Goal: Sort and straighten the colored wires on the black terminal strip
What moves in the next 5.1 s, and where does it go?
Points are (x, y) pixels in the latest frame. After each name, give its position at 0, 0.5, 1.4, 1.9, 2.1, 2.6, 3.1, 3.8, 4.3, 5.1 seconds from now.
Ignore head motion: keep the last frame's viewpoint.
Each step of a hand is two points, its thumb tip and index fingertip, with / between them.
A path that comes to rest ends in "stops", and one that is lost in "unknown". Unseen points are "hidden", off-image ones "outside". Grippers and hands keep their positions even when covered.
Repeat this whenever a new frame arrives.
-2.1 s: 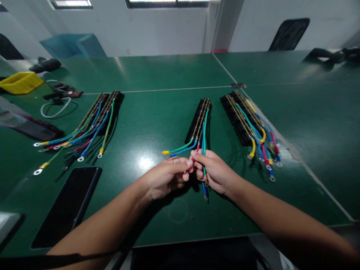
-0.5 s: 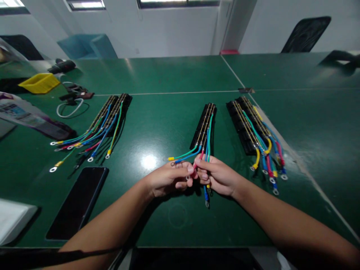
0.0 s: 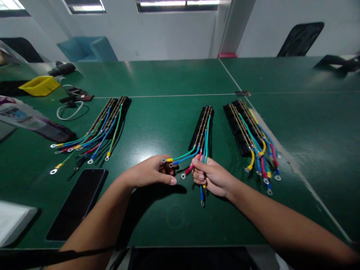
left hand: (178, 183)/(177, 171) (188, 183)/(184, 173) (185, 174)/(180, 177) (186, 176)/(183, 175) (186, 176)/(183, 174) (186, 174)/(183, 174) (186, 172)/(182, 173) (185, 172)/(184, 171) stops

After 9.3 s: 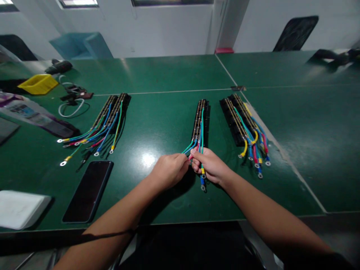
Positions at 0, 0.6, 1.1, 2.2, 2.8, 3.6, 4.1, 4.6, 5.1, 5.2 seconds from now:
left hand: (187, 162)/(184, 165) (187, 162)/(184, 165) (190, 158)/(192, 167) (193, 158)/(196, 165) (191, 155)/(194, 160) (192, 158)/(193, 164) (195, 158)/(195, 166) (194, 160)/(193, 166) stops

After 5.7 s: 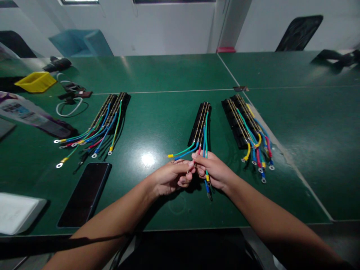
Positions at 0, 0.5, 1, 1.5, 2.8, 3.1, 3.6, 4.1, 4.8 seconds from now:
left hand: (195, 164)/(194, 172) (195, 163)/(193, 171) (195, 162)/(193, 170) (197, 164)/(193, 172) (197, 164)/(194, 173) (197, 164)/(194, 172) (194, 162)/(188, 170) (200, 173)/(193, 186) (189, 167)/(188, 166)

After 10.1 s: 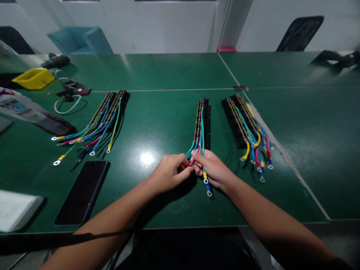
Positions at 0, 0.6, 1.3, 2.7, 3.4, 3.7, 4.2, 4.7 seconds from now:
left hand: (192, 168)/(188, 170) (192, 168)/(188, 171) (191, 166)/(188, 171) (191, 168)/(186, 170) (190, 165)/(186, 171) (190, 166)/(187, 168) (190, 166)/(187, 168) (193, 175)/(188, 168)

